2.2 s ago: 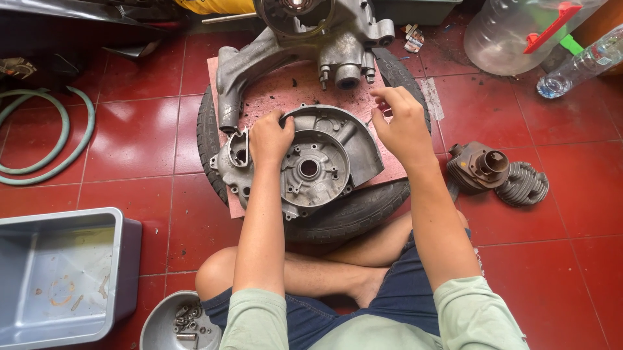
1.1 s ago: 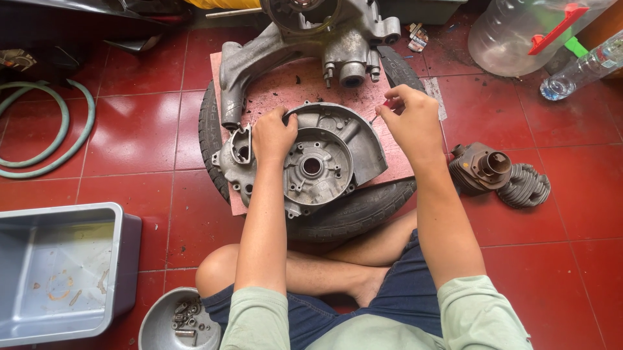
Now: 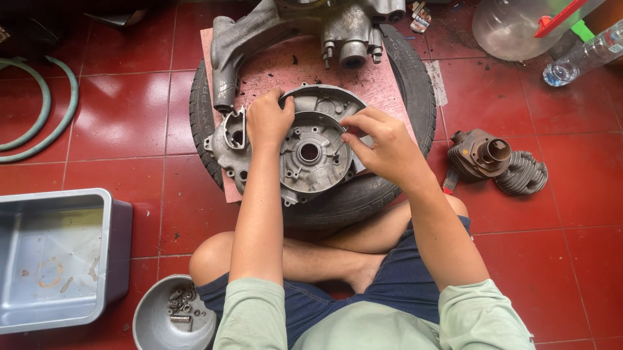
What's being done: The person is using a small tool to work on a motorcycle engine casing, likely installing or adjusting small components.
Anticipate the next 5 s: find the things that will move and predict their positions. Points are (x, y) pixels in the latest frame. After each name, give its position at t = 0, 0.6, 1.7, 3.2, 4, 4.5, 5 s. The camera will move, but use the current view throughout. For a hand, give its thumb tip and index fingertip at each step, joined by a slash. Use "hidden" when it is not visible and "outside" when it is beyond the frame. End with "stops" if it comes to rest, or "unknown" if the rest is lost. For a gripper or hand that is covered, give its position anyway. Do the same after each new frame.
round silver engine casing half: (304, 149) (303, 149) (316, 129) stops
small red-handled screwdriver: (348, 131) (338, 139) (354, 118) (360, 118) stops
left hand: (289, 102)/(283, 100) (289, 98)/(285, 99) (309, 72)/(303, 81) (309, 151)/(300, 129) (328, 169)/(305, 143) (328, 167)/(304, 151) (326, 168)/(303, 151)
right hand: (345, 135)/(341, 125) (336, 140)/(336, 137) (350, 116)/(357, 117) (352, 113)/(361, 107) (345, 121)/(361, 109) (348, 116)/(358, 109) (347, 115)/(363, 105)

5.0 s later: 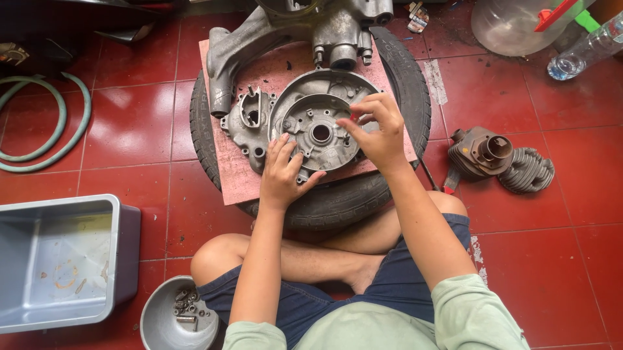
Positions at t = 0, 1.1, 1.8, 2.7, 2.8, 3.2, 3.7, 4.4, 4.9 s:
small red-handled screwdriver: (353, 120) (354, 118) (353, 116) (354, 116) (348, 117) (316, 133) (310, 140) stops
right hand: (339, 117)/(353, 106) (343, 110)/(354, 106) (349, 114)/(362, 118) (353, 112)/(351, 104) (341, 115)/(341, 106) (313, 130)/(309, 124) (297, 138)/(298, 129) (305, 138)/(302, 137) (302, 139)/(295, 130)

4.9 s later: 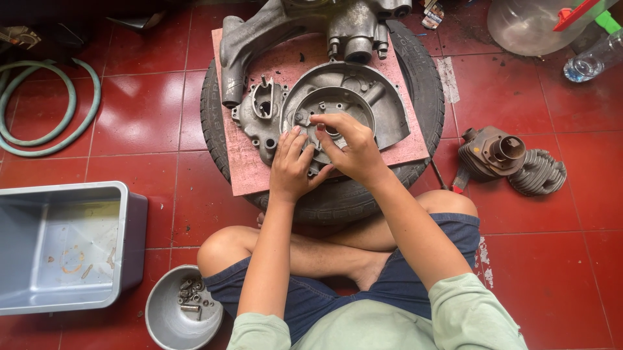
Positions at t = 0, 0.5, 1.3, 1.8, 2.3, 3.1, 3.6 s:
left hand: (334, 163)/(312, 145) (334, 162)/(312, 145) (333, 162)/(312, 145) (334, 163)/(312, 144) (333, 162)/(313, 139) (335, 163)/(313, 140) (318, 179)/(300, 169)
right hand: (316, 130)/(310, 121) (316, 131)/(316, 128) (314, 134)/(311, 124) (317, 131)/(312, 122) (318, 130)/(311, 124) (315, 130)/(316, 125) (326, 135)/(327, 124)

